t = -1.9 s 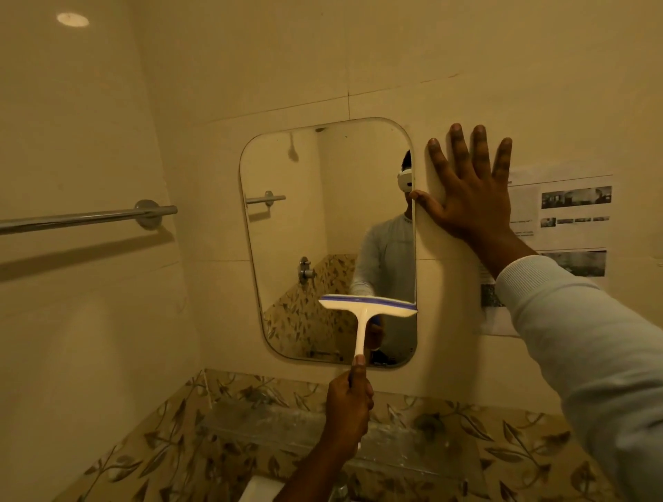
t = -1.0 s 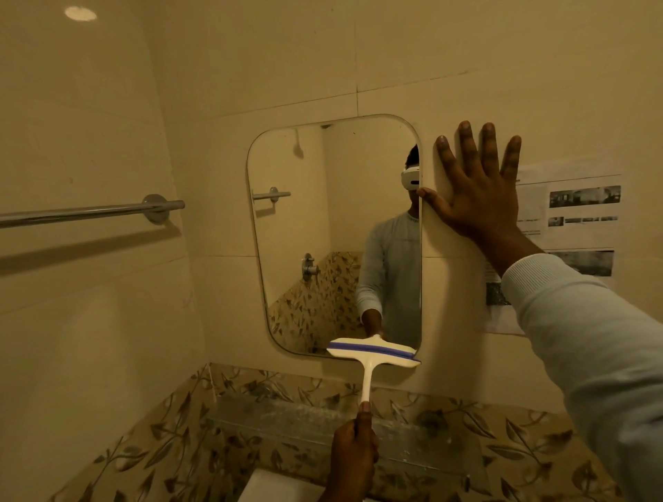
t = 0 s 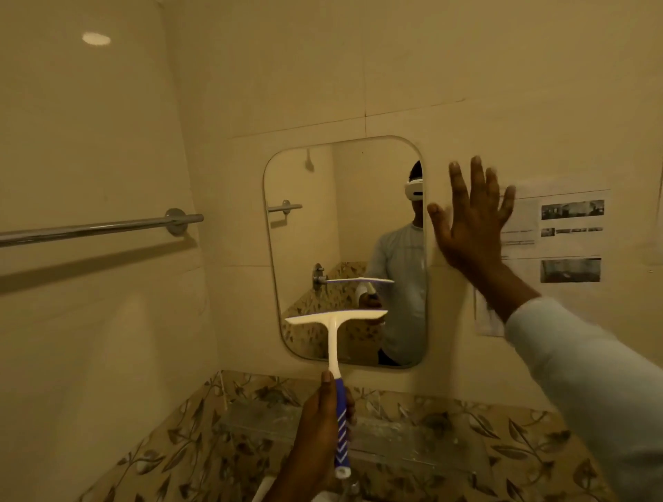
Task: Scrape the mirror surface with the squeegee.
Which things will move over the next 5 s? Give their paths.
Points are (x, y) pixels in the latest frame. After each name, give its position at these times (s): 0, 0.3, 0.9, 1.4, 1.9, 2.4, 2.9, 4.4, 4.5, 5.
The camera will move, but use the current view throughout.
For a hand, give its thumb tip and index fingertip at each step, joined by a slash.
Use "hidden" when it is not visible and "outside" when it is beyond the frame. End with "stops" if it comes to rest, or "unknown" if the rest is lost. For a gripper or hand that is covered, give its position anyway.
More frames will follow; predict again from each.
white and blue squeegee: (334, 354) (310, 294) (391, 290) (382, 270) (293, 188) (285, 186) (278, 199) (389, 177) (398, 177) (431, 182)
left hand: (327, 374)/(352, 404) (313, 321)/(336, 329) (286, 274)/(269, 233) (280, 287)/(270, 231) (280, 290)/(271, 232) (282, 290)/(268, 232) (282, 290)/(268, 228) (279, 295)/(270, 231) stops
right hand: (433, 203)/(458, 164) (355, 329)/(336, 339) (383, 349)/(376, 342) (406, 321)/(400, 322) (322, 201)/(322, 185) (308, 170)/(299, 157) (301, 190)/(292, 178) (432, 174)/(420, 161) (442, 176)/(429, 160) (481, 184)/(468, 163)

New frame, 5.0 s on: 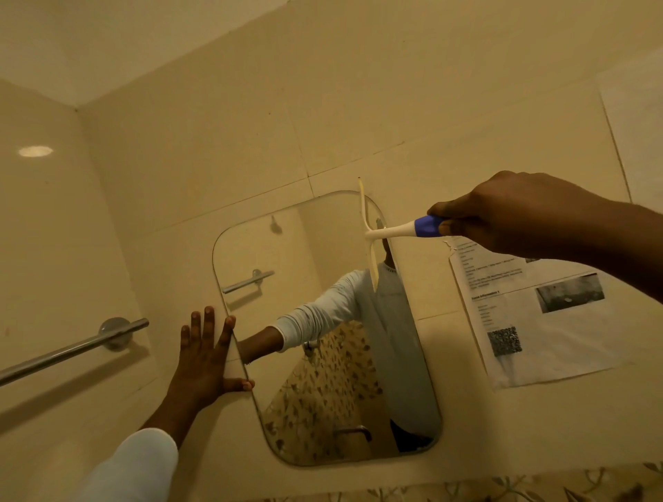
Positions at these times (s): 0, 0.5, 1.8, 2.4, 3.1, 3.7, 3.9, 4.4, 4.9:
white and blue squeegee: (392, 232) (420, 240) (252, 370) (288, 363) (381, 342) (419, 338) (431, 339) (372, 340) (240, 319)
right hand: (445, 224)/(425, 204) (479, 240)/(450, 212) (290, 370)/(273, 346) (327, 365)/(306, 342) (432, 346)/(403, 312) (470, 349)/(439, 306) (490, 355)/(455, 310) (423, 364)/(411, 330) (276, 326)/(271, 307)

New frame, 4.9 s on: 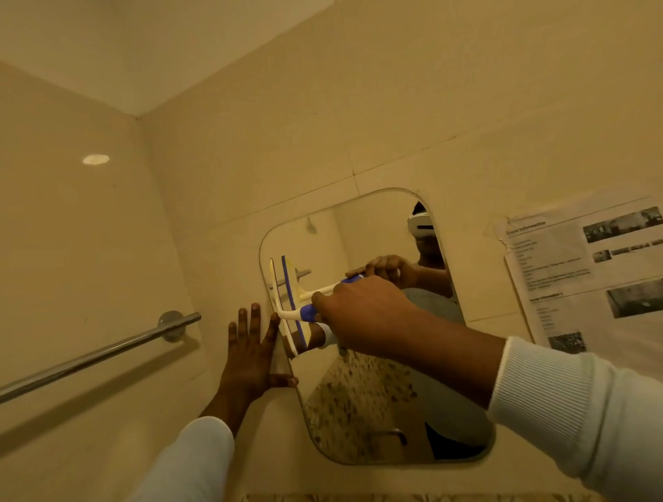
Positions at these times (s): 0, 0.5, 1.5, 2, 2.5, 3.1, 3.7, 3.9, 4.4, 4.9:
white and blue squeegee: (291, 315) (310, 313) (467, 290) (500, 299) (385, 371) (313, 414) (352, 421) (382, 422) (455, 421) (496, 426)
right hand: (326, 323)/(320, 304) (344, 323)/(337, 303) (523, 300)/(501, 272) (601, 357)/(574, 297) (439, 393)/(426, 362) (348, 428)/(344, 411) (395, 445)/(375, 405) (432, 451)/(408, 406) (515, 454)/(486, 398) (561, 467)/(532, 411)

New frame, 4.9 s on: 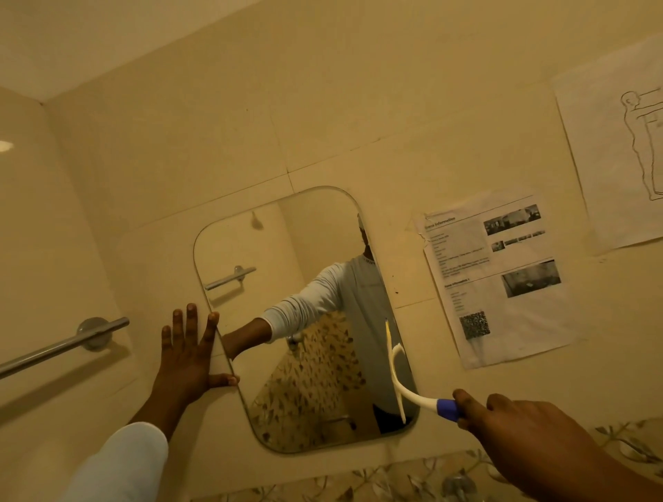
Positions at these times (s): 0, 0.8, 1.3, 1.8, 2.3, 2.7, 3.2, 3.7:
white and blue squeegee: (415, 398) (320, 399) (279, 244) (306, 224) (313, 246) (333, 295) (366, 362) hidden
right hand: (463, 426)/(444, 382) (345, 431)/(351, 426) (282, 287)/(280, 298) (315, 259)/(316, 271) (319, 284)/(319, 295) (340, 338)/(337, 339) (371, 408)/(371, 413) unknown

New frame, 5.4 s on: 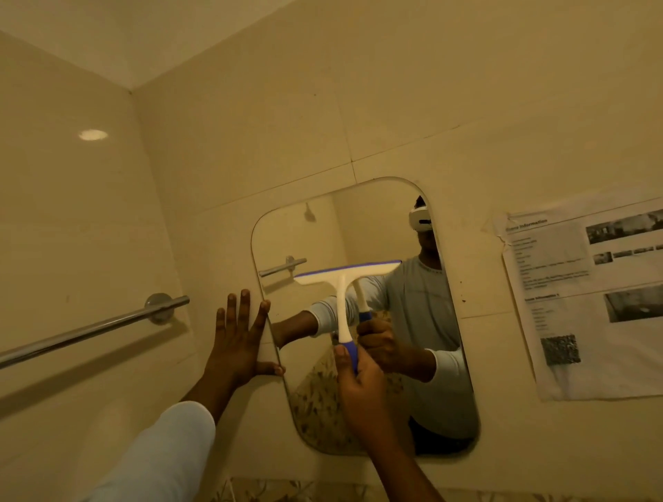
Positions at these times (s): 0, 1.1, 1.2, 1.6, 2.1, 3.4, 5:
white and blue squeegee: (343, 309) (370, 373) (372, 379) (300, 242) (288, 276) (309, 359) hidden

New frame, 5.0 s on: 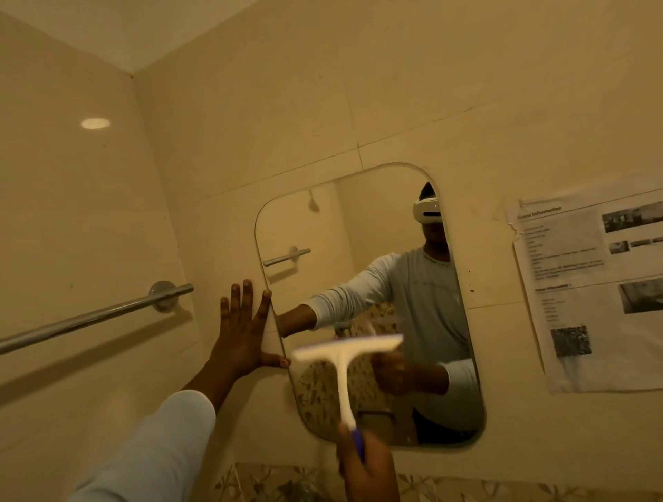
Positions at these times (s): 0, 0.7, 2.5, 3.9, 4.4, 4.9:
white and blue squeegee: hidden (331, 288) (380, 383) (400, 349) hidden hidden

